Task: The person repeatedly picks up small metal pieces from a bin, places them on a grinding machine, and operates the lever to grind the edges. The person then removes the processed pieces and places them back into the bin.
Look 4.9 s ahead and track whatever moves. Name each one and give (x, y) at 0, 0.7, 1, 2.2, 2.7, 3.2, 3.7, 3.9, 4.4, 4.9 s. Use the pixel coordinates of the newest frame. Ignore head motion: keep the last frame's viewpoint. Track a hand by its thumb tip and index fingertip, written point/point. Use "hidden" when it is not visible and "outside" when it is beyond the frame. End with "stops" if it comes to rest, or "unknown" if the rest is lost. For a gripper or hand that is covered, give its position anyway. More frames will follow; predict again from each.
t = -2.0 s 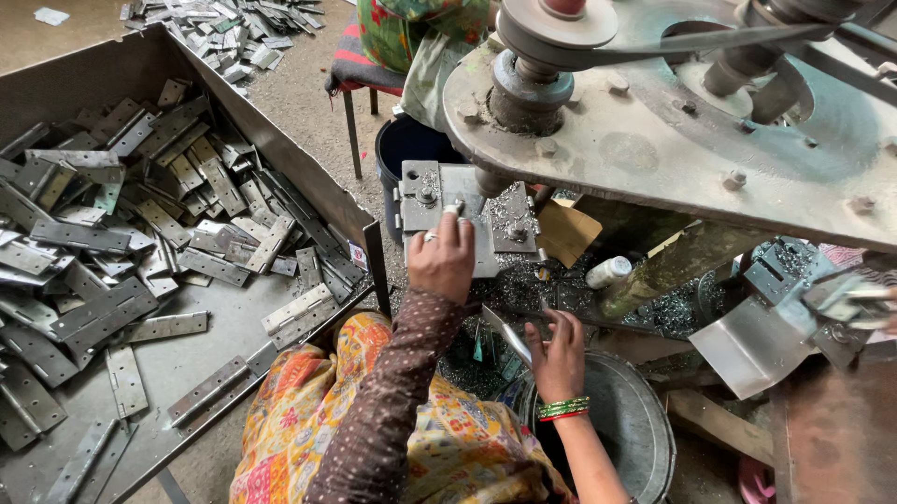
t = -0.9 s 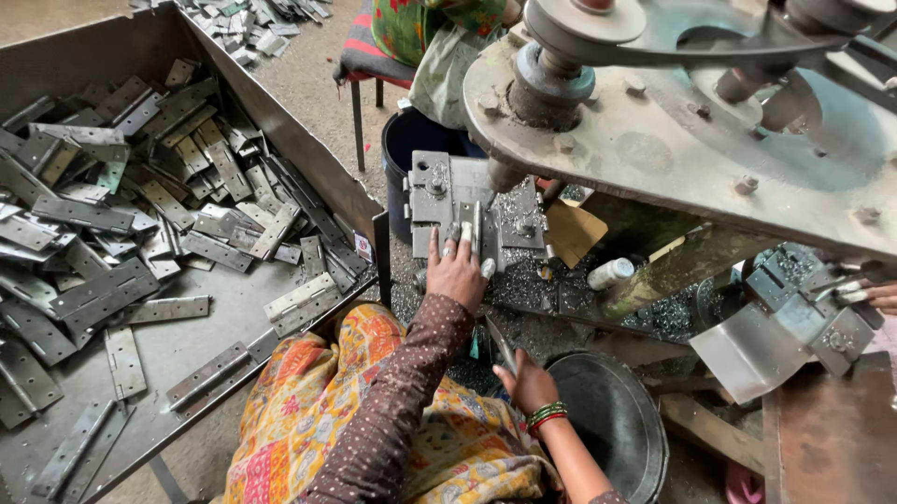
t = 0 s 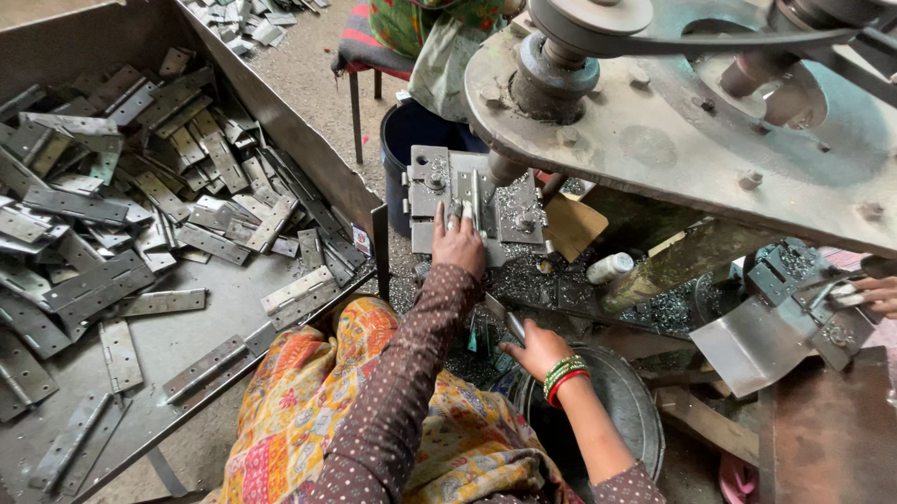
metal lever handle: (510, 323) (508, 329) (507, 336) (515, 327) (511, 330) (502, 344) (506, 337) (507, 336) (502, 341) (508, 331)
steel hinge: (474, 200) (468, 182) (468, 169) (466, 167) (466, 167) (466, 167) (466, 167) hidden hidden hidden
steel hinge: (300, 298) (300, 298) (300, 298) (378, 205) (478, 257) (475, 224) (473, 204) (476, 201) (475, 190) (470, 178)
left hand: (470, 245)/(467, 241) (467, 230)/(464, 227) (472, 235)/(467, 234) (366, 250)/(375, 218) (486, 293)/(469, 269) (479, 258)/(467, 244) (472, 239)/(467, 221) (472, 249)/(467, 235) (473, 235)/(472, 224) (466, 221)/(462, 222)
right hand: (503, 352)/(531, 342) (501, 351)/(526, 349) (504, 359)/(522, 358) (505, 342)/(529, 346) (506, 351)/(529, 341) (502, 363)/(519, 361) (503, 357)/(522, 354) (500, 364)/(517, 361) (499, 360)/(516, 360) (502, 354)/(523, 358)

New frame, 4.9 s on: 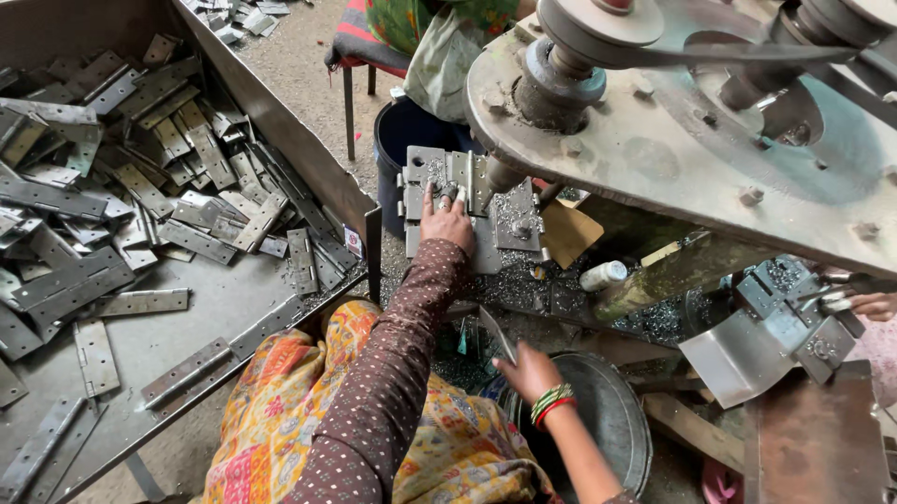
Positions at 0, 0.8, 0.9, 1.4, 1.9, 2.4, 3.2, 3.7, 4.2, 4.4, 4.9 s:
steel hinge: (468, 183) (491, 277) (499, 287) (449, 209) (460, 252) (473, 229) (472, 207) (472, 199) (467, 183) stops
left hand: (463, 226)/(459, 227) (485, 301)/(486, 283) (488, 298)/(489, 290) (457, 225)/(451, 221) (483, 292)/(450, 255) (477, 259)/(465, 240) (466, 255)/(463, 245) (472, 245)/(468, 241) (465, 232)/(463, 229) (467, 236)/(465, 230) (320, 258)/(291, 245)
right hand: (495, 360)/(516, 365) (525, 324)/(536, 316) (528, 324)/(538, 314) (521, 328)/(533, 323) (517, 331)/(528, 327) (494, 358)/(514, 359) (491, 367)/(508, 365) (491, 367)/(511, 369) (494, 359)/(513, 363) (492, 366)/(510, 365) (501, 346)/(525, 352)

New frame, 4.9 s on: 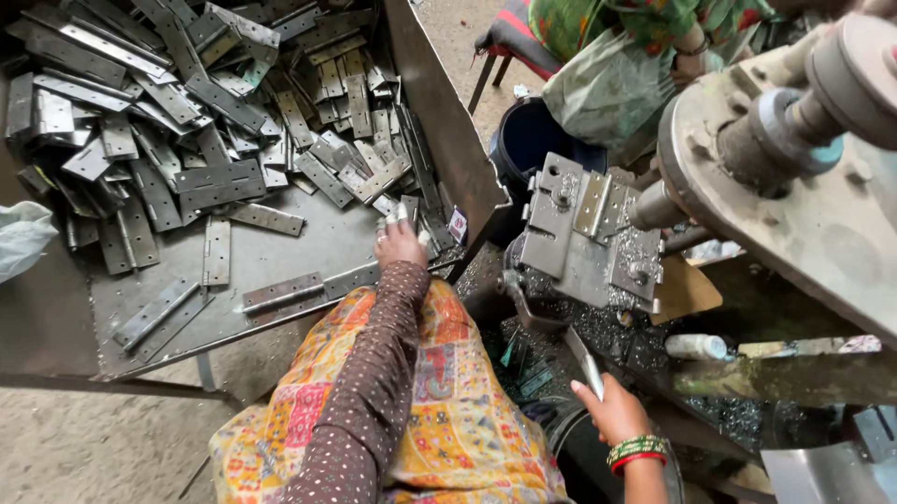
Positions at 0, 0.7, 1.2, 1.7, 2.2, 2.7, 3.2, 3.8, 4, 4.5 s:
metal lever handle: (587, 365) (596, 362) (606, 377) (609, 384) (625, 383) (639, 418) (639, 418) (639, 418) (637, 413) (633, 403)
steel hinge: (408, 217) (441, 206) (575, 259) (569, 268) (572, 324) (612, 376) (607, 383) (601, 381) (592, 383) (594, 391)
left hand: (423, 235)/(402, 214) (435, 225)/(422, 202) (529, 274)/(542, 256) (522, 286)/(541, 259) (538, 340)/(547, 313) (561, 387)/(571, 360) (550, 387)/(566, 359) (546, 380)/(558, 360) (550, 378)/(561, 357) (553, 383)/(562, 366)
right hand: (576, 383)/(596, 396) (573, 383)/(593, 397) (566, 384)/(588, 394) (569, 383)/(590, 386) (591, 378)/(598, 358) (629, 373)/(613, 357) (620, 380)/(608, 361) (618, 380)/(604, 370) (611, 379)/(601, 387) (620, 379)/(609, 385)

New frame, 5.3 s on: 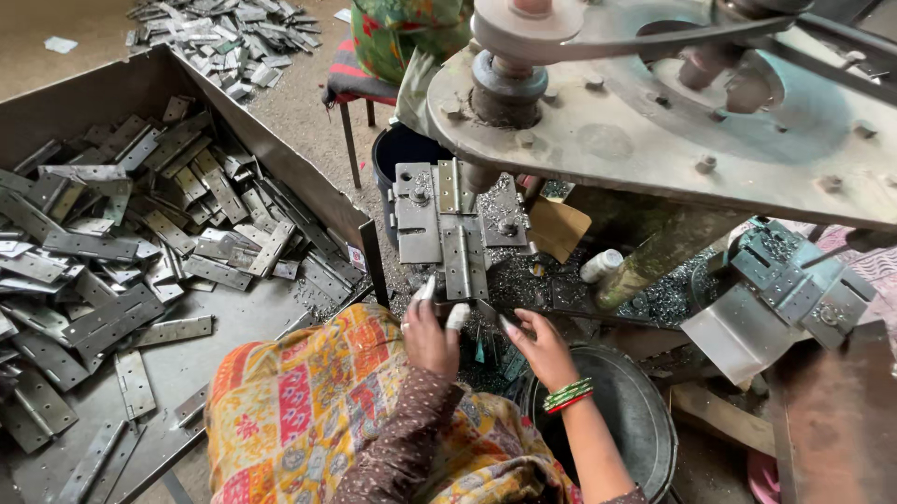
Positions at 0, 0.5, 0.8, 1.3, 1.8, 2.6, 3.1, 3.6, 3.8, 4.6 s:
metal lever handle: (502, 322) (496, 320) (497, 322) (493, 316) (490, 341) (493, 344) (496, 344) (496, 335) (500, 333) (497, 321)
steel hinge: (464, 262) (461, 240) (459, 236) (459, 234) (459, 234) (457, 224) (463, 207) (458, 193) stops
left hand: (449, 324)/(426, 297) (460, 273)/(454, 254) (464, 270)/(453, 253) (461, 267)/(453, 262) (459, 268)/(451, 259) (456, 259)/(452, 249) (460, 243)/(457, 232) (454, 231)/(453, 228) stops
right hand: (513, 329)/(519, 313) (500, 349)/(516, 344) (499, 349)/(516, 345) (497, 347)/(518, 339) (493, 363)/(510, 361) (494, 373)/(513, 360) (497, 370)/(514, 364) (496, 361)/(520, 354) (498, 360)/(521, 346) (494, 350)/(518, 337)

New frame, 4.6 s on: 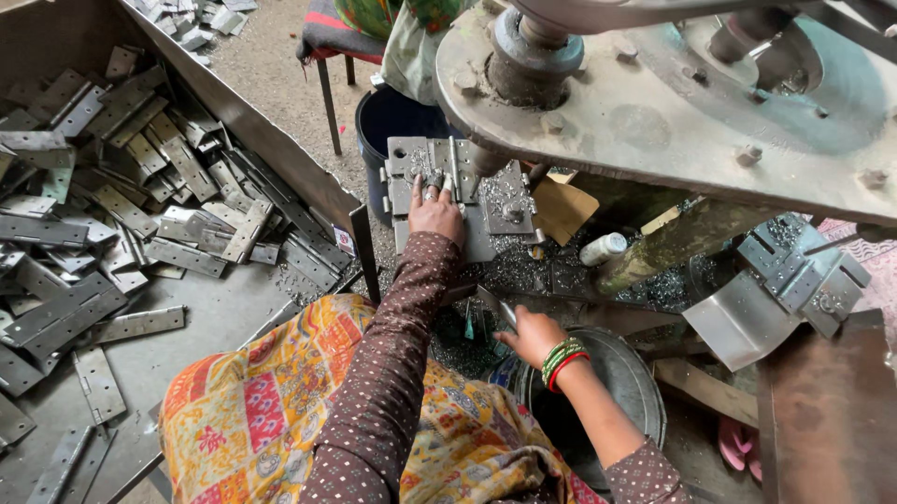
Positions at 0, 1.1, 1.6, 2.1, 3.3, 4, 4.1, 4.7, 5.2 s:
metal lever handle: (502, 311) (508, 322) (522, 337) (522, 337) (498, 334) stops
steel hinge: (453, 169) (456, 172) (477, 259) (431, 227) (464, 219) (462, 195) (458, 203) (464, 187) (460, 168)
left hand: (451, 214)/(447, 213) (453, 217)/(450, 220) (474, 285)/(473, 273) (458, 251)/(459, 233) (474, 253)/(456, 234) (460, 239)/(456, 231) (460, 240)/(455, 223) (463, 234)/(459, 232) (456, 222)/(455, 215)
right hand: (498, 340)/(521, 325) (505, 332)/(523, 320) (542, 299)/(553, 288) (544, 299)/(553, 290) (492, 361)/(515, 350) (497, 356)/(515, 342) (497, 353)/(517, 333) (498, 353)/(518, 340) (496, 356)/(512, 347)

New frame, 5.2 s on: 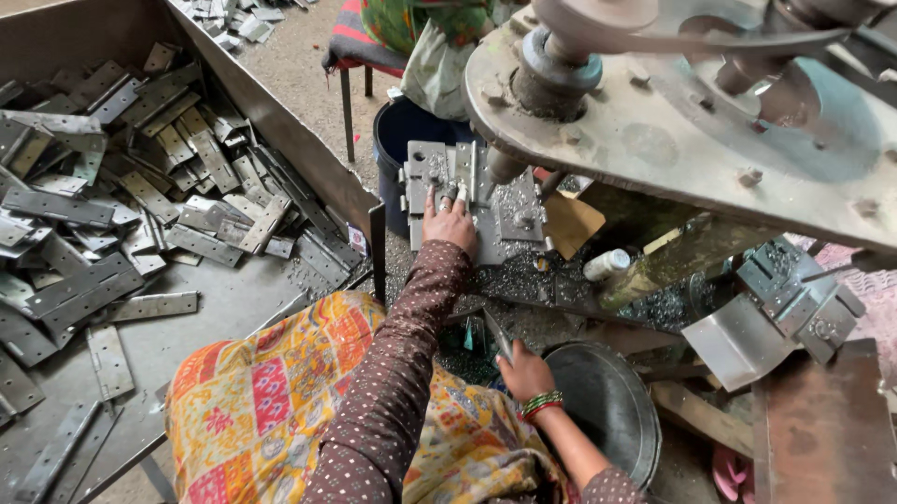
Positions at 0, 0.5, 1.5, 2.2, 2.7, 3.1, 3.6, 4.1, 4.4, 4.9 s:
metal lever handle: (500, 339) (513, 307) (527, 308) (515, 304) (514, 310) (517, 312) (516, 311) (512, 327) (510, 337) (517, 319)
brownish steel hinge: hidden (195, 384) (224, 357) (231, 353) (401, 228) (477, 242) (480, 224) (478, 229) (480, 223) (474, 208)
left hand: (465, 225)/(464, 219) (203, 322)/(196, 301) (195, 343)/(192, 332) (210, 331)/(214, 315) (369, 211)/(351, 196) (473, 279)/(464, 258) (483, 264)/(472, 244) (475, 261)/(469, 239) (476, 257)/(472, 238) (471, 242)/(471, 228)
right hand: (496, 360)/(513, 352) (534, 312)/(547, 293) (547, 309)/(562, 293) (535, 314)/(546, 302) (525, 317)/(538, 304) (514, 332)/(534, 317) (513, 336)/(535, 331) (513, 347)/(530, 341) (508, 355)/(525, 353) (512, 340)/(534, 337)

